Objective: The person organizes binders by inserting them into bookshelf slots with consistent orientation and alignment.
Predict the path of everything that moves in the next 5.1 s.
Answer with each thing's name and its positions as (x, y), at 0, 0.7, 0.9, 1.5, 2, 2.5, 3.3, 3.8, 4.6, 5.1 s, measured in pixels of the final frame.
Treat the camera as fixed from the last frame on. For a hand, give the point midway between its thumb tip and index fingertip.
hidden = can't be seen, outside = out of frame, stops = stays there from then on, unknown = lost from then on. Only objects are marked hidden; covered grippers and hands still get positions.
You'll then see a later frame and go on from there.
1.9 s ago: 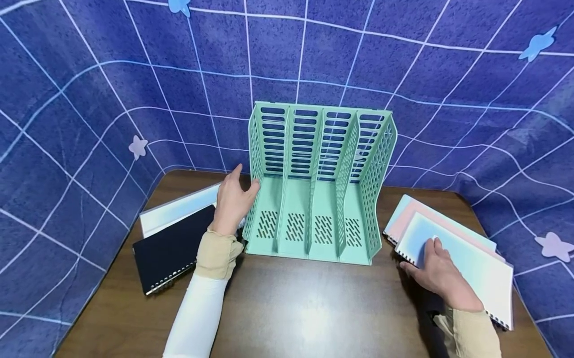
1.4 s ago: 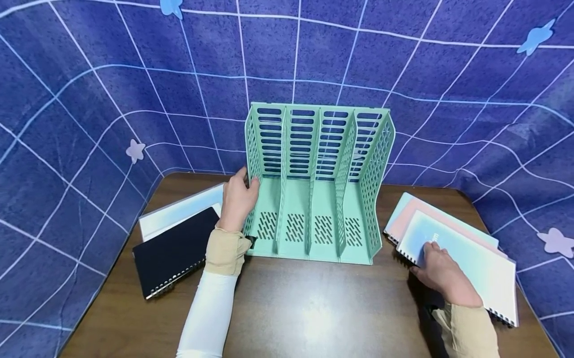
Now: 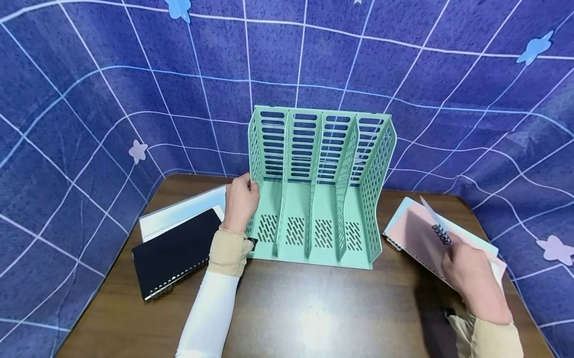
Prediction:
translucent blue binder with black rings: (445, 231) (457, 221) (455, 215) (450, 203) (424, 194) (385, 189) (368, 184) (364, 180) (360, 178) (360, 177)
right hand: (442, 249) (469, 238) (469, 235) (460, 231) (434, 225) (394, 210) (368, 199) (359, 201) (350, 194) (349, 192)

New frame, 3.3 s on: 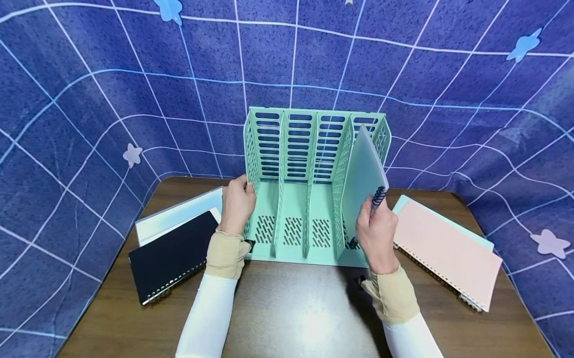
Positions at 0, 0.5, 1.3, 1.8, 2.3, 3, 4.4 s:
right hand: (363, 198) (355, 200) (346, 194) (345, 191) (342, 189) (392, 198) (410, 255)

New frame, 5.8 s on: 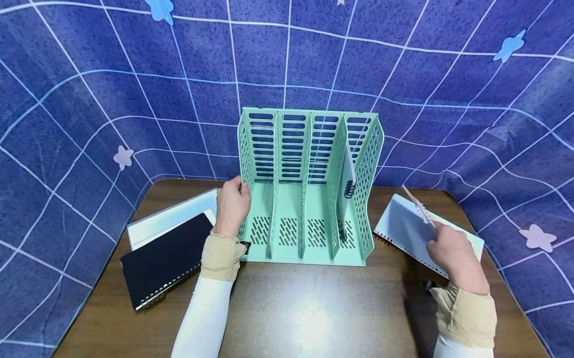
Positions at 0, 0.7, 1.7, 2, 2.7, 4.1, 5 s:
pink binder with white rings: (425, 216) (434, 213) (423, 203) (421, 199) (423, 193) (387, 179) (373, 175)
right hand: (427, 237) (443, 223) (437, 224) (435, 224) (436, 224) (390, 205) (372, 193)

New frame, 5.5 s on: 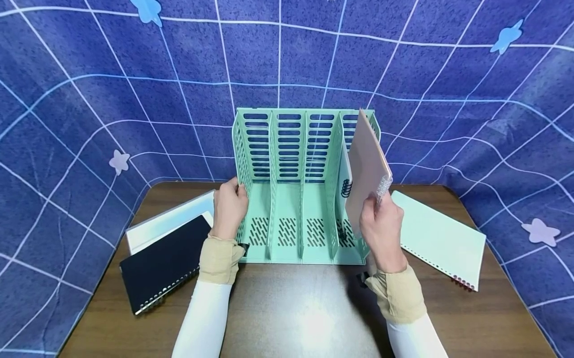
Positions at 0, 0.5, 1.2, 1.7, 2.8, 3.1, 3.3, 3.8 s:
pink binder with white rings: (365, 174) (361, 174) (359, 175) (359, 176) (355, 179) (354, 180) stops
right hand: (365, 195) (361, 193) (354, 198) (355, 192) (345, 192) (344, 193) (344, 194) (341, 198)

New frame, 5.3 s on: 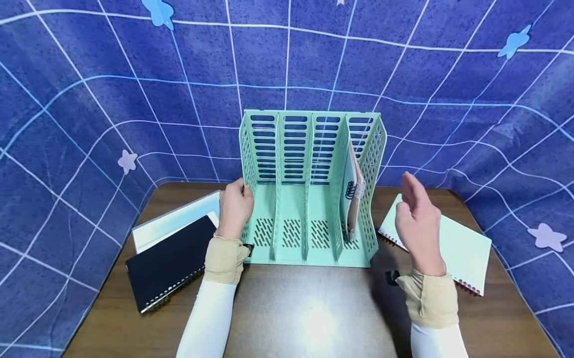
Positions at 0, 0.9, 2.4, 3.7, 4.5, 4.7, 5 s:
pale mint binder with red rings: (449, 247) (449, 247) (438, 243) (440, 242) (442, 241) (445, 240) (449, 239)
right hand: (399, 187) (392, 213) (381, 236) (387, 233) (395, 231) (399, 230) (405, 226)

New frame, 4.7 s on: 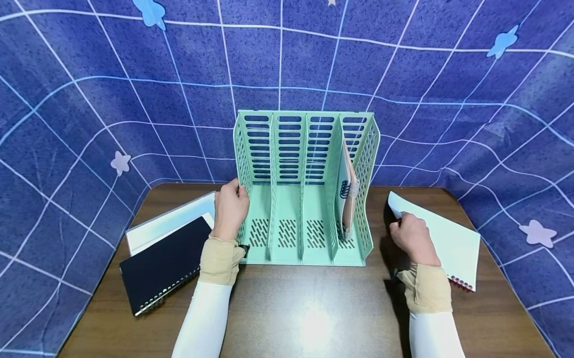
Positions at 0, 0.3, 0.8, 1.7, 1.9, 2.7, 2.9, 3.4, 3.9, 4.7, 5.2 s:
pale mint binder with red rings: (436, 238) (440, 236) (454, 238) (425, 196) (426, 195) (427, 200) (424, 200) (428, 191) (442, 187) (448, 188) (415, 182)
right hand: (393, 228) (399, 224) (411, 220) (424, 204) (427, 200) (442, 192) (445, 192) (460, 195) (477, 200) (488, 210) (444, 191)

